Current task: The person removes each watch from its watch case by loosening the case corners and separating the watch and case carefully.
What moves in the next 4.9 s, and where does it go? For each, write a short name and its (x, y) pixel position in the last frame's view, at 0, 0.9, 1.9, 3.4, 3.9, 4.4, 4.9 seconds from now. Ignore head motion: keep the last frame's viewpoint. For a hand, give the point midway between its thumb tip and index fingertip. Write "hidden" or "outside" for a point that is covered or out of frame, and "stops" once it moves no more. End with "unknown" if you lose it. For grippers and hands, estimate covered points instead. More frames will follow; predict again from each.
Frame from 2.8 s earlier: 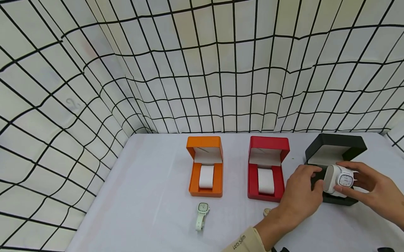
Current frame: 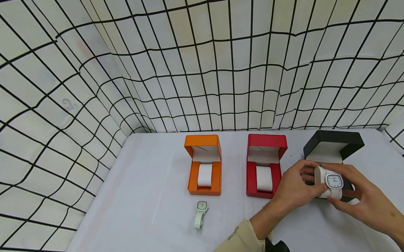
white square-faced watch: (335, 182) (336, 183) (338, 183) (343, 185) (341, 186) (345, 184) (349, 180)
right hand: (315, 183) (317, 183) (319, 184) (323, 185) (321, 181) (327, 176) (332, 172)

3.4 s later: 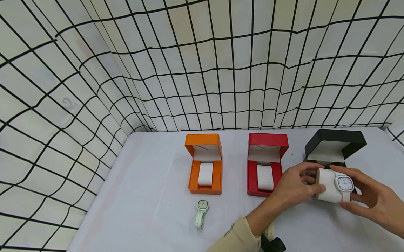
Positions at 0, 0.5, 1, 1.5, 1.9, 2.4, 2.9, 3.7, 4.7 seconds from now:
white square-faced watch: (345, 185) (343, 186) (347, 183) (351, 180) (350, 181) (350, 183) (349, 190) (347, 200) (345, 216)
white watch cushion: (330, 185) (329, 186) (329, 184) (327, 182) (326, 179) (324, 179) (324, 179) (324, 180) (320, 180)
left hand: (315, 177) (315, 177) (316, 176) (314, 174) (312, 172) (311, 171) (310, 171) (310, 173) (307, 173)
right hand: (325, 184) (323, 180) (328, 176) (334, 171) (334, 172) (335, 175) (340, 181) (341, 191) (337, 207)

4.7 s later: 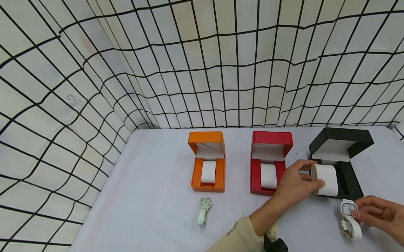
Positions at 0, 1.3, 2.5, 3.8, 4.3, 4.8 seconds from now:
white watch cushion: (325, 180) (325, 180) (330, 182) (340, 185) (340, 183) (342, 179)
left hand: (311, 172) (310, 173) (316, 174) (322, 175) (322, 177) (324, 180)
right hand: (341, 206) (335, 213) (348, 192) (340, 185) (341, 183) (342, 180)

